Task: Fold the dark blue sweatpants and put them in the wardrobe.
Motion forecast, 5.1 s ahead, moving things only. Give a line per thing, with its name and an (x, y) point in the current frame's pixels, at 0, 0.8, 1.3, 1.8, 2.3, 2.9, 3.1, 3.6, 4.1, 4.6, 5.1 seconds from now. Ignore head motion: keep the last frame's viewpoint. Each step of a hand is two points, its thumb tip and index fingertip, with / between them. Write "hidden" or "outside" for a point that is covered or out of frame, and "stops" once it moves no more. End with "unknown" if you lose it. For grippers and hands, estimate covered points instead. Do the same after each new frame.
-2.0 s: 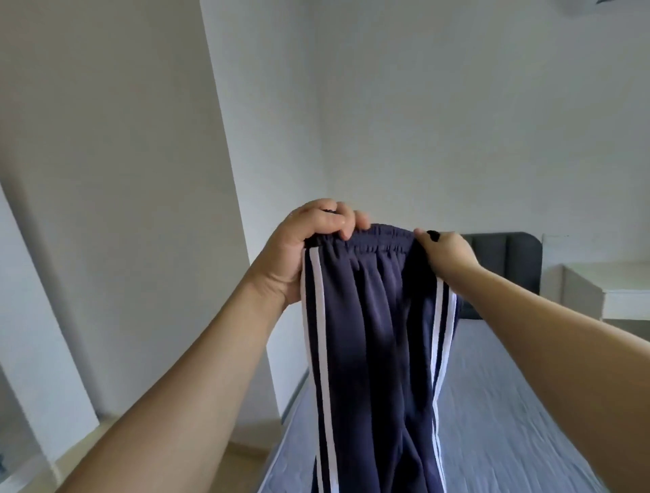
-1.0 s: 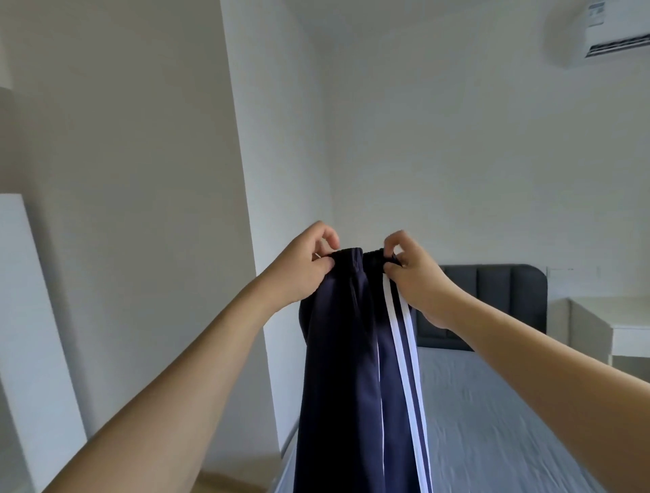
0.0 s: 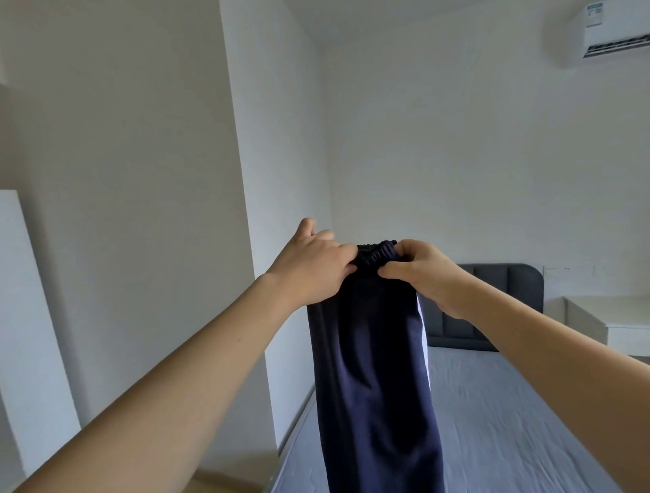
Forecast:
dark blue sweatpants with white stripes: (376, 386) (379, 397) (353, 434) (315, 405) outside outside outside outside outside outside outside
left hand: (357, 255)/(345, 260) (359, 260)/(344, 241) (329, 421)/(337, 401) (287, 377)/(289, 381) (427, 488)/(423, 490) outside outside outside outside outside outside
right hand: (377, 271)/(380, 269) (396, 274)/(389, 273) (366, 294)/(363, 284) (369, 343)/(358, 331) outside outside outside outside outside outside outside

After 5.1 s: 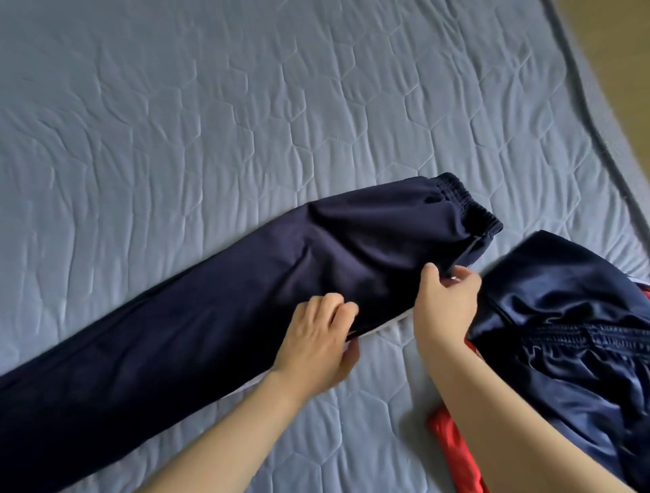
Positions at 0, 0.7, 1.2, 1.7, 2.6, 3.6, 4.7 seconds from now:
dark blue sweatpants with white stripes: (234, 315) (220, 325) (218, 323) (300, 302) (248, 315) (245, 311) (220, 331)
left hand: (352, 339)/(350, 315) (311, 346)/(314, 337) (327, 315)/(322, 314) (314, 206)/(305, 212) (239, 257)/(231, 267) (228, 247)/(225, 255) (185, 262)/(171, 281)
right hand: (430, 268)/(439, 274) (384, 284)/(399, 287) (392, 288)/(396, 308) (400, 304)/(402, 320) (279, 343)/(273, 347) (274, 344)/(276, 361) (262, 359)/(241, 363)

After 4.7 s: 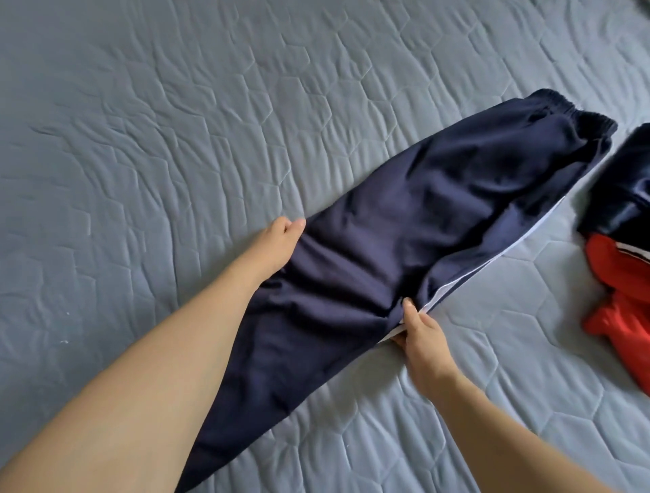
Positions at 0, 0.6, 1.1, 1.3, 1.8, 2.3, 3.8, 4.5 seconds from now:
dark blue sweatpants with white stripes: (350, 280) (364, 272) (343, 279) (338, 281) (337, 275) (335, 285) (318, 301) (285, 315)
left hand: (300, 222)/(289, 243) (295, 274)/(275, 276) (269, 268)/(254, 278) (242, 267)/(240, 286) (293, 412)/(273, 392) (241, 358)/(248, 365) (169, 342)/(169, 352) (138, 387)/(121, 375)
right hand: (399, 298)/(380, 305) (389, 318)/(384, 328) (362, 322)/(362, 322) (379, 335)/(380, 325) (376, 339)/(389, 338) (346, 347)/(346, 344) (299, 384)/(284, 399) (253, 408)/(241, 416)

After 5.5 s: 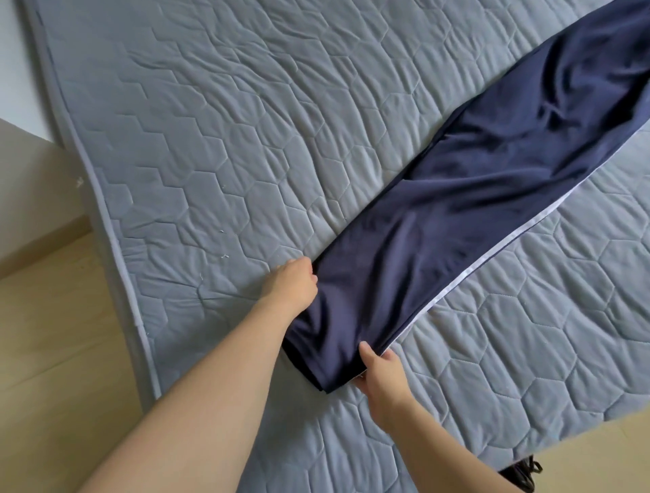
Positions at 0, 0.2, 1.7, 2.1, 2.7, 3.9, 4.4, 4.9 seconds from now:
dark blue sweatpants with white stripes: (477, 183) (479, 184) (426, 210) (450, 200) (501, 169) (544, 151) (562, 132) (463, 186)
left hand: (314, 274)/(307, 274) (298, 259)/(294, 266) (184, 347)/(187, 343) (243, 278)/(258, 269) (416, 168)/(410, 174) (581, 61)/(554, 53) (574, 38)/(582, 32) (392, 167)/(409, 178)
right hand: (359, 346)/(351, 339) (346, 344)/(349, 346) (230, 443)/(235, 459) (315, 377)/(322, 356) (480, 250)/(481, 253) (622, 98)/(616, 102) outside (451, 267)/(446, 244)

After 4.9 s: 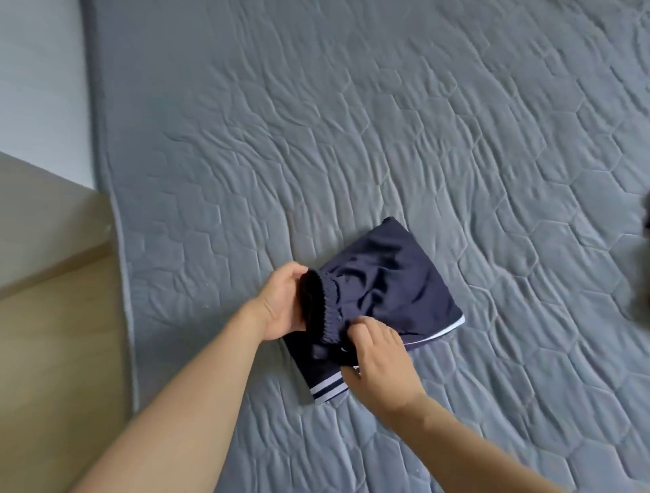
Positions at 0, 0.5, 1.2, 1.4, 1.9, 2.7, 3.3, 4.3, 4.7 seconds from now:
dark blue sweatpants with white stripes: (374, 300) (351, 314) (372, 329) (377, 327) (372, 322) (351, 327) hidden hidden hidden
left hand: (318, 277)/(333, 286) (289, 322)/(286, 312) (358, 186)/(346, 202) (431, 259)/(398, 254) (396, 254)/(379, 248) (312, 329)/(304, 326) unknown
right hand: (352, 369)/(352, 348) (412, 304)/(438, 288) (418, 346)/(426, 341) (413, 336)/(419, 326) (412, 340)/(425, 328) (374, 274)/(391, 263) unknown

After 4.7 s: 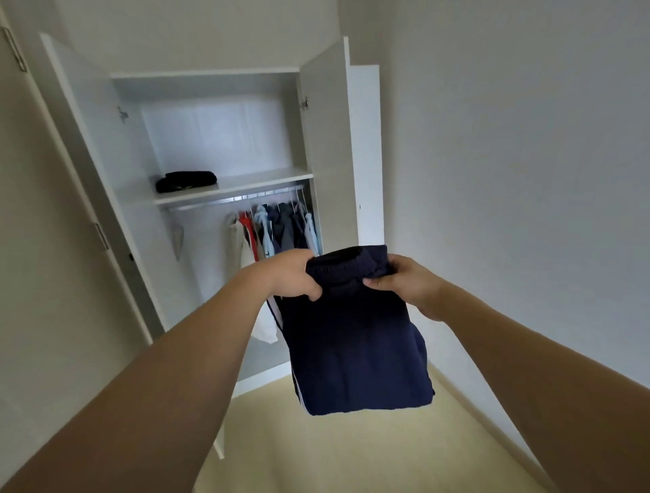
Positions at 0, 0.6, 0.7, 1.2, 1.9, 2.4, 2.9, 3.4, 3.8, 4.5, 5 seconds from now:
dark blue sweatpants with white stripes: (355, 335) (271, 241) (263, 229) (251, 189) (238, 159) (242, 183) (240, 185) (241, 188) (242, 184) (235, 173) (235, 173)
left hand: (317, 298)/(317, 282) (253, 211)/(251, 204) (245, 202)/(244, 195) (236, 167)/(228, 155) (224, 132)/(219, 126) (232, 167)/(227, 165) (230, 169)/(226, 166) (229, 171)/(226, 168) (228, 170)/(226, 166) (273, 161)/(272, 158) (291, 185)/(293, 183)
right hand: (365, 284)/(359, 271) (282, 202)/(282, 202) (274, 193)/(273, 193) (257, 163)/(256, 163) (242, 132)/(242, 134) (252, 166)/(251, 165) (249, 168)/(248, 168) (248, 171)/(248, 172) (246, 166)/(249, 169) (288, 161)/(292, 155) (302, 192)/(305, 185)

